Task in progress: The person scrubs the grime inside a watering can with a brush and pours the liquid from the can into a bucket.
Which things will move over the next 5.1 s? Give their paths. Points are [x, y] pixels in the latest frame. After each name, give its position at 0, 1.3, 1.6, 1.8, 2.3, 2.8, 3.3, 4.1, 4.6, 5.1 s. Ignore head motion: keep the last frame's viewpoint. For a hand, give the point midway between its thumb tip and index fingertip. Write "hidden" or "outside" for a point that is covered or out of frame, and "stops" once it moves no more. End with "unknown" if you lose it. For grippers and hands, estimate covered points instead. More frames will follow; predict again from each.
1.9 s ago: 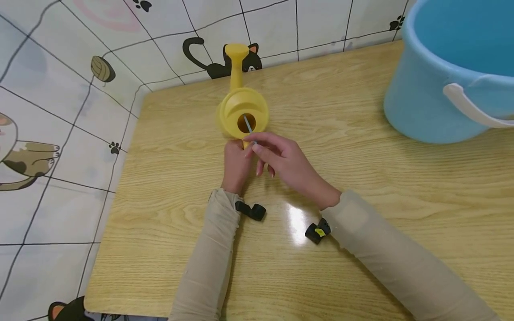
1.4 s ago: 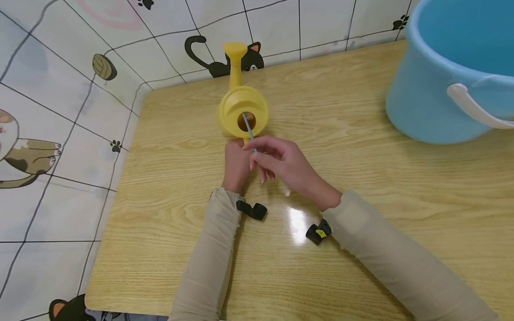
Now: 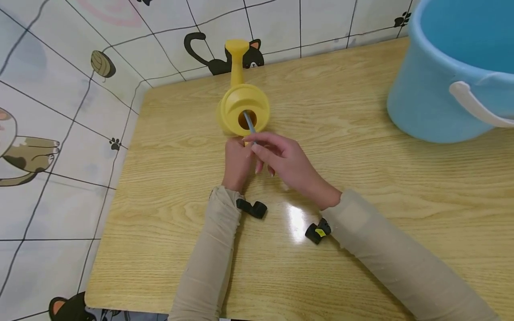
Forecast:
right hand: [254, 147] [253, 143] [254, 142] [258, 139] [258, 140] [261, 145] [266, 142] [263, 144] [268, 141] [271, 129]

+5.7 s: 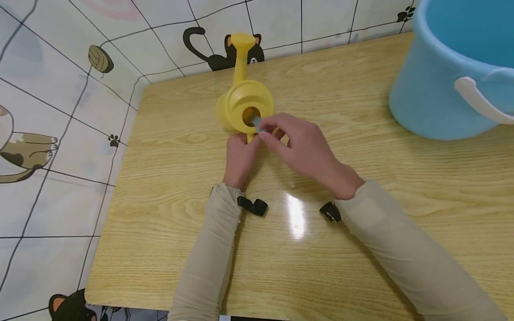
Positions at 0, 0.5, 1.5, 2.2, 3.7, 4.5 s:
right hand: [264, 133] [277, 123] [273, 139] [269, 141] [275, 140] [274, 128]

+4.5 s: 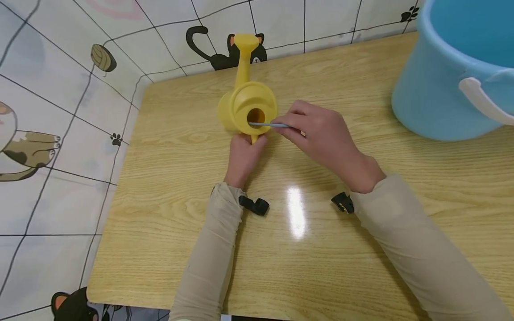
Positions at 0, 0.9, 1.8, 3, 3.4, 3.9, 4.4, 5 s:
right hand: [278, 127] [280, 130] [266, 142] [270, 121] [271, 136] [278, 127] [277, 123] [268, 147]

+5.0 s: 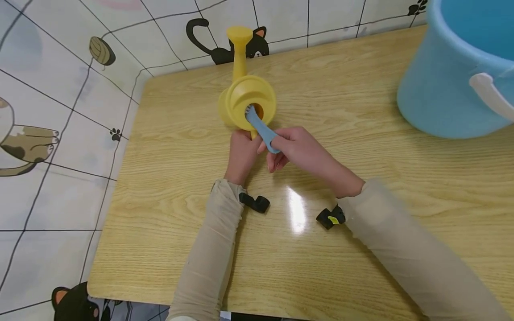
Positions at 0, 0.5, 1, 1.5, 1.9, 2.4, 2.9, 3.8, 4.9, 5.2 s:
right hand: [269, 144] [265, 153] [265, 152] [265, 146] [266, 145] [266, 135] [270, 141] [276, 132] [271, 140] [273, 140]

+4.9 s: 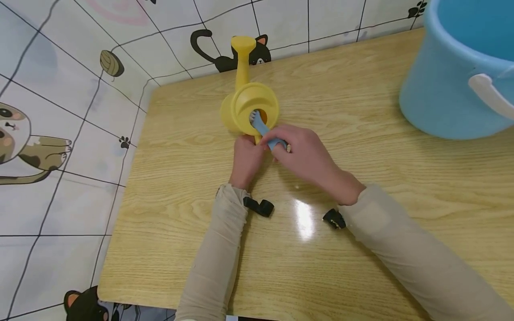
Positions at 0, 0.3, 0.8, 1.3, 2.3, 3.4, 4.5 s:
right hand: [272, 143] [275, 143] [275, 141] [274, 142] [275, 123] [283, 124] [272, 149]

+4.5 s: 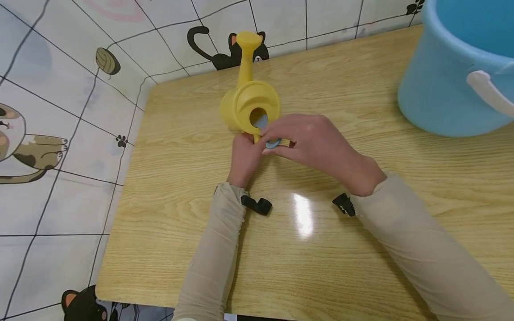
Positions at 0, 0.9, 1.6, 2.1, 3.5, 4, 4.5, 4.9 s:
small blue brush: [263, 124] [265, 122] [259, 123] [260, 121] [269, 115] [264, 114] [267, 113] [271, 114]
right hand: [269, 148] [275, 122] [267, 131] [263, 136] [269, 124] [270, 121] [280, 116] [283, 113]

